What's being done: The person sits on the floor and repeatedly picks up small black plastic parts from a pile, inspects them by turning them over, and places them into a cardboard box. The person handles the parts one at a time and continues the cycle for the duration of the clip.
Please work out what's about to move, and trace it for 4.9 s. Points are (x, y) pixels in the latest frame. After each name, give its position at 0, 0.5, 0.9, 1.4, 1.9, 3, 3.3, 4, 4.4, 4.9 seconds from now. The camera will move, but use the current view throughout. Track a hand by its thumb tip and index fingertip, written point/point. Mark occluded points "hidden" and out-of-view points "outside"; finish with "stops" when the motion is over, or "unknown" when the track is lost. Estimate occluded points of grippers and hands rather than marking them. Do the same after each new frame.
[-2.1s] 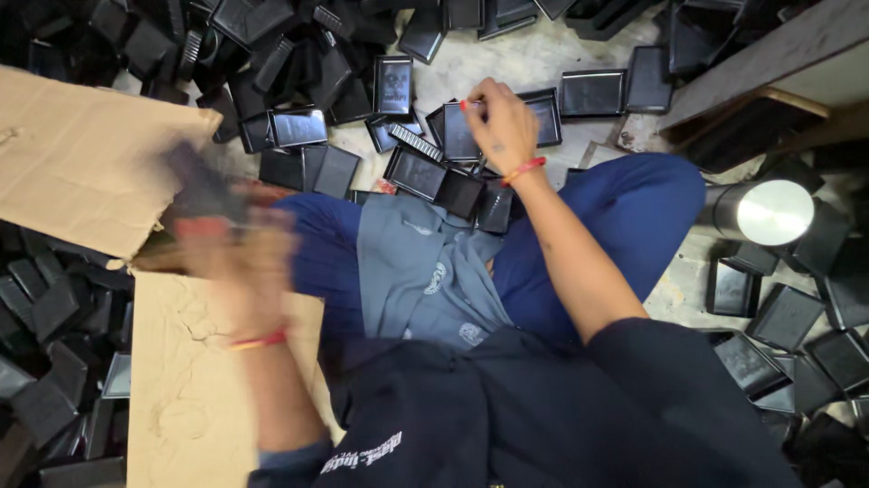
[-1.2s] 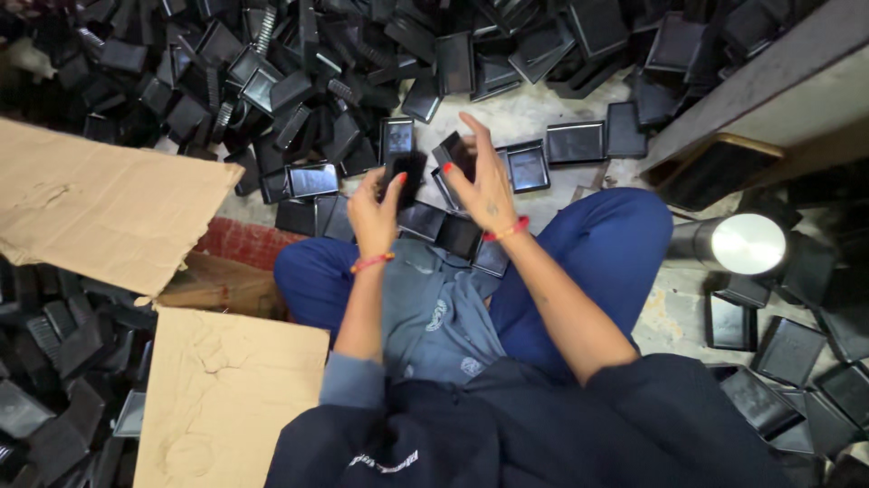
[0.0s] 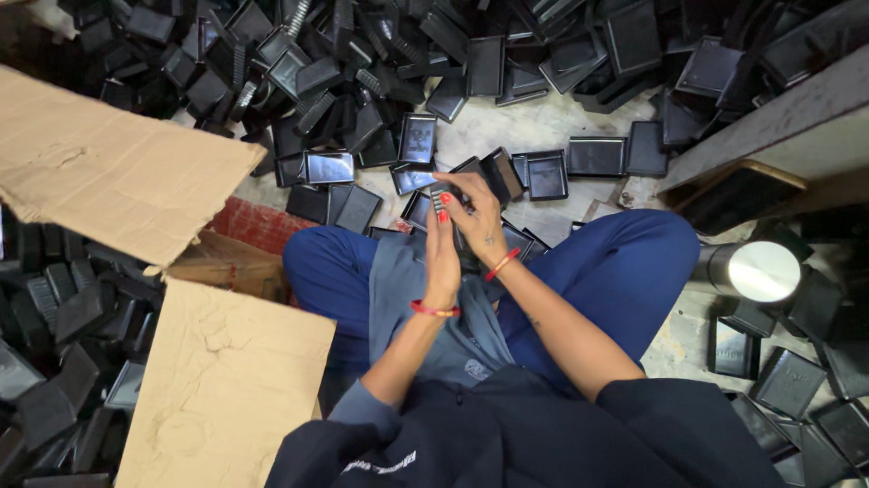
black plastic case lid: (455, 217) (453, 269) hidden hidden hidden hidden hidden hidden hidden hidden
black ribbed plastic tray: (440, 209) (442, 267) hidden hidden hidden hidden hidden hidden hidden hidden
black ribbed plastic tray: hidden hidden hidden (407, 252) (395, 285) (416, 269) (416, 269) (435, 271) (445, 294) hidden
black plastic case lid: hidden hidden hidden hidden (515, 97) (433, 260) (428, 270) (445, 270) (455, 293) hidden
black ribbed plastic tray: (471, 175) (471, 175) (471, 175) (471, 175) (471, 175) (471, 175) (471, 175) (471, 175) (471, 175) (470, 203)
left hand: (446, 215)/(446, 192) (443, 289)/(442, 276) outside (418, 255)/(402, 235) (365, 277)/(400, 259) (394, 264)/(402, 247) (408, 262)/(425, 252) (468, 292)/(417, 239) (445, 315)/(436, 284) (7, 376)/(20, 349)
right hand: (442, 199)/(439, 176) (446, 222)/(453, 230) (448, 214)/(457, 209) (431, 260)/(436, 254) (485, 98)/(511, 76) (427, 261)/(427, 226) (416, 272)/(419, 234) (436, 263)/(437, 232) (432, 268)/(453, 264) (479, 210)/(499, 200)

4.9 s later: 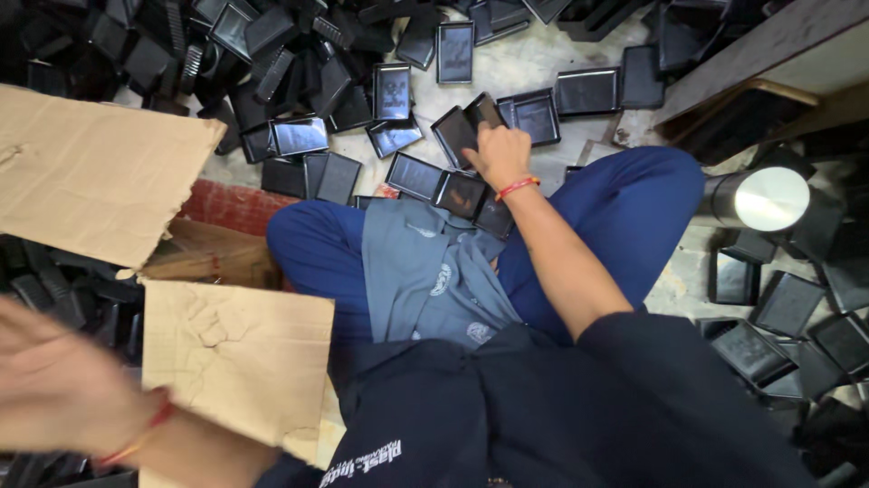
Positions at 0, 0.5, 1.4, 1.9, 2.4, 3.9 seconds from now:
black ribbed plastic tray: (456, 137) (400, 195) (399, 228) (396, 227) (395, 229) (156, 246)
black plastic case lid: hidden hidden (448, 130) (420, 209) (406, 227) (165, 239)
black ribbed plastic tray: (485, 115) (485, 115) (485, 115) (485, 115) (485, 115) (465, 138)
left hand: outside/(0, 323) (420, 197)/(416, 180) (360, 221)/(388, 198) (384, 224)/(391, 205) (380, 215)/(393, 202) (166, 286)/(181, 257)
right hand: (466, 145)/(486, 131) (433, 205)/(434, 202) (471, 156)/(480, 146) (409, 231)/(413, 193) (408, 233)/(399, 187) (451, 147)/(459, 133)

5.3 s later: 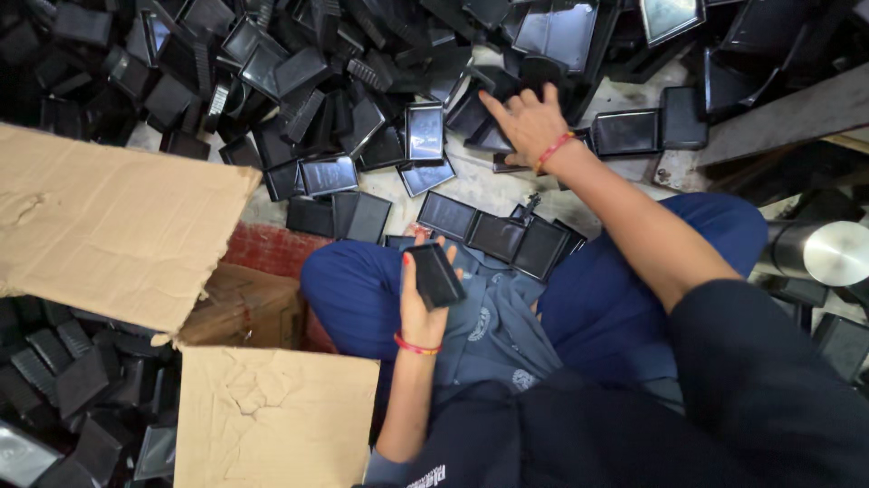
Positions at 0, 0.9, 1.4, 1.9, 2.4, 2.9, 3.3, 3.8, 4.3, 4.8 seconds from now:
black ribbed plastic tray: (434, 275) (442, 261) (444, 250) (494, 258) (251, 303) hidden hidden hidden hidden hidden
black plastic case lid: (497, 131) (465, 262) (455, 248) (502, 253) (254, 293) hidden hidden hidden hidden hidden
black ribbed plastic tray: (447, 217) (447, 217) (447, 217) (447, 217) (447, 217) (447, 217) (447, 217) (448, 267) (444, 257) (445, 248)
black plastic case lid: hidden (486, 84) (486, 84) (486, 84) (486, 84) (486, 84) (486, 84) (486, 84) (477, 101) (464, 250)
left hand: (404, 258)/(419, 235) (418, 248)/(420, 220) (435, 245)/(427, 218) (506, 284)/(487, 249) (234, 429)/(253, 340) (441, 278)/(440, 246) (454, 264)/(449, 238) (425, 245)/(435, 221) (419, 248)/(450, 230) (439, 243)/(443, 219)
right hand: (506, 163)/(488, 97) (460, 251)/(442, 218) (454, 258)/(442, 221) (504, 223)/(518, 221) (497, 189)/(498, 199) (463, 204)/(470, 190) (468, 199)/(473, 196) (471, 178)/(470, 166) (485, 134)/(462, 76) (464, 246)/(455, 201)

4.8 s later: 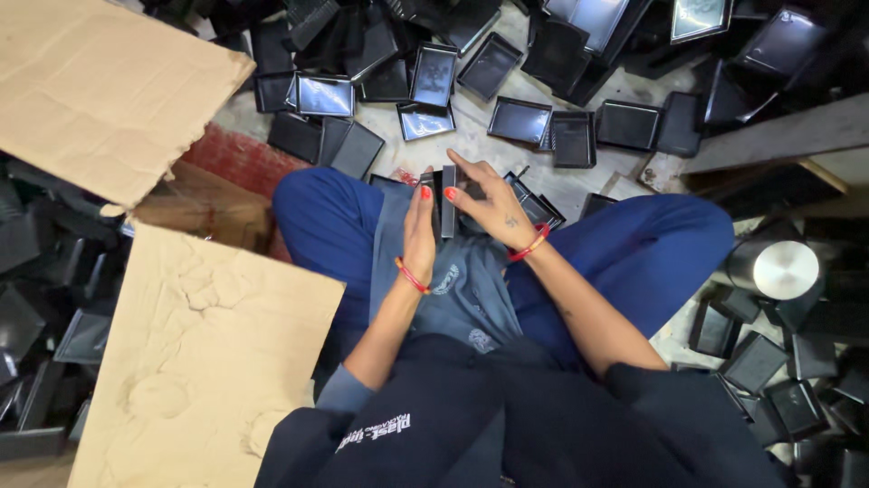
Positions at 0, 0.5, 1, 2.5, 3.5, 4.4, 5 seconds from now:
black ribbed plastic tray: (429, 201) (465, 214) (391, 216) hidden hidden hidden hidden
black plastic case lid: (449, 202) (472, 206) (394, 202) hidden hidden hidden hidden
black ribbed plastic tray: (520, 121) (520, 121) (520, 121) (441, 206) (445, 187) hidden hidden
black ribbed plastic tray: (573, 140) (573, 140) (573, 140) (573, 140) (573, 140) (590, 127) (457, 218)
left hand: (425, 192)/(433, 172) (475, 222)/(469, 191) (368, 220)/(363, 205) (420, 189)/(442, 175) (454, 196)/(438, 166) (86, 336)/(92, 273) (435, 188)/(462, 185)
right hand: (450, 200)/(450, 153) (460, 181)/(473, 168) (498, 140)/(489, 154) (457, 188)/(467, 144) (450, 188)/(448, 157) (545, 141)/(570, 128) (547, 78)/(561, 50)

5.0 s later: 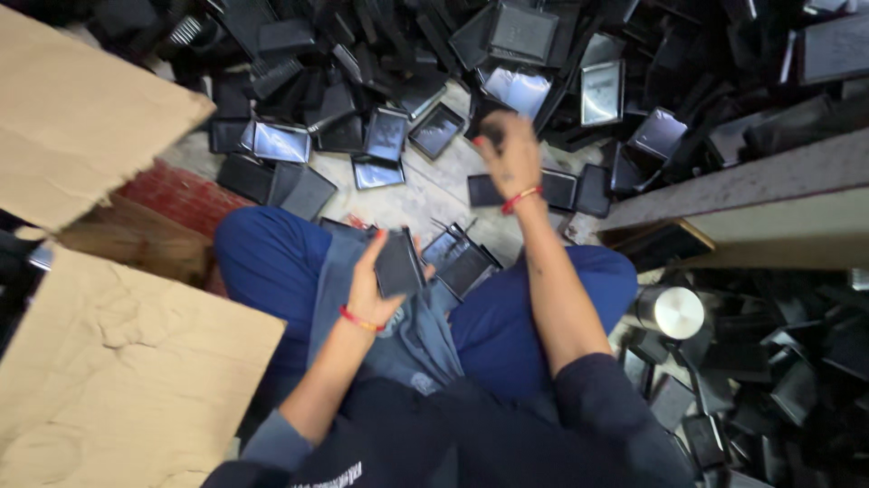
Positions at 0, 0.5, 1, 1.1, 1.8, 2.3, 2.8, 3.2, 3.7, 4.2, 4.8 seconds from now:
black ribbed plastic tray: (398, 264) (363, 251) (372, 252) (375, 250) (430, 270) (346, 260) hidden hidden hidden hidden hidden
black plastic case lid: (489, 125) (379, 226) (412, 234) (405, 243) (440, 259) (355, 248) hidden hidden hidden hidden hidden
shallow black plastic tray: hidden hidden hidden hidden hidden hidden hidden (424, 199) (462, 188) (405, 216) (399, 218)
black ribbed plastic tray: (308, 194) (308, 194) (308, 194) (308, 194) (308, 194) (308, 194) (308, 194) (308, 194) (292, 184) (326, 202) (349, 205)
left hand: (379, 236)/(405, 235) (333, 225)/(372, 215) (353, 229)/(369, 213) (353, 228)/(368, 210) (442, 284)/(428, 242) (299, 268)/(306, 243) (302, 238)/(305, 209) (359, 202)/(341, 173) (328, 190)/(302, 140) (295, 183)/(334, 171) (321, 194)/(357, 184)
right hand: (480, 147)/(491, 126) (411, 234)/(410, 220) (411, 239)/(415, 202) (402, 243)/(399, 208) (428, 238)/(445, 224) (456, 202)/(441, 219) (384, 237)/(389, 227) (426, 188)/(439, 192) (450, 191)/(447, 170) (406, 220)/(411, 195) (505, 130)/(514, 113)

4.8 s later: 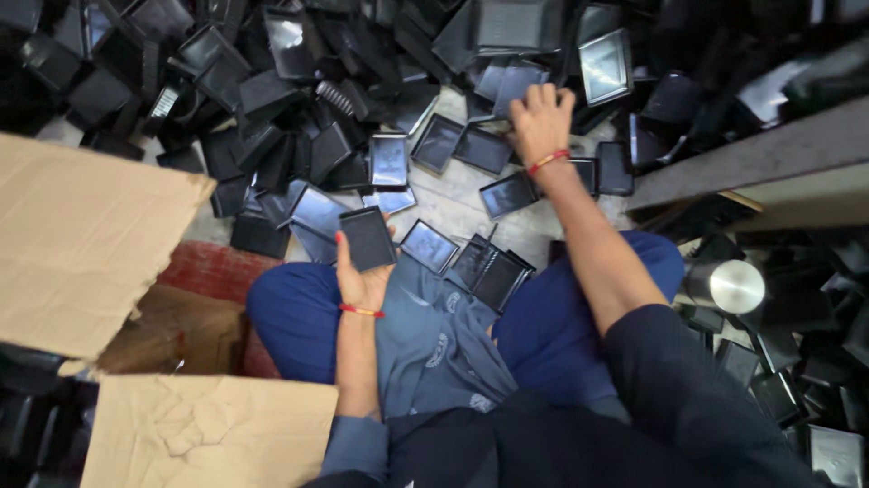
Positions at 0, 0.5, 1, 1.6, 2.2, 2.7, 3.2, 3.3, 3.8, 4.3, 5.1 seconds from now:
black ribbed plastic tray: (368, 237) (374, 242) (405, 257) (388, 249) (409, 246) (446, 275) (201, 315) hidden hidden hidden hidden
black plastic case lid: (519, 91) (518, 90) (434, 238) (415, 254) (416, 241) (450, 265) (209, 308) hidden hidden hidden hidden
black plastic case lid: hidden hidden hidden hidden hidden hidden (445, 259) (445, 259) (438, 246) (489, 189) (433, 232)
black ribbed plastic tray: (390, 199) (390, 199) (390, 199) (390, 199) (390, 199) (390, 199) (390, 199) (390, 199) (390, 199) (380, 199) (399, 239)
left hand: (338, 233)/(371, 214) (345, 228)/(376, 213) (380, 239)/(409, 233) (374, 240)/(368, 220) (400, 243)/(389, 220) (453, 282)/(432, 254) (186, 378)/(200, 360) outside (419, 264)/(386, 242) (391, 213)/(384, 194) (390, 238)/(410, 230)
right hand: (510, 125)/(517, 107) (514, 117)/(521, 94) (445, 197)/(441, 197) (409, 243)/(406, 200) (417, 243)/(410, 204) (443, 240)/(457, 233) (486, 173)/(474, 192) (459, 192)/(463, 199) (443, 237)/(444, 213) (478, 204)/(486, 153) (436, 229)/(427, 202)

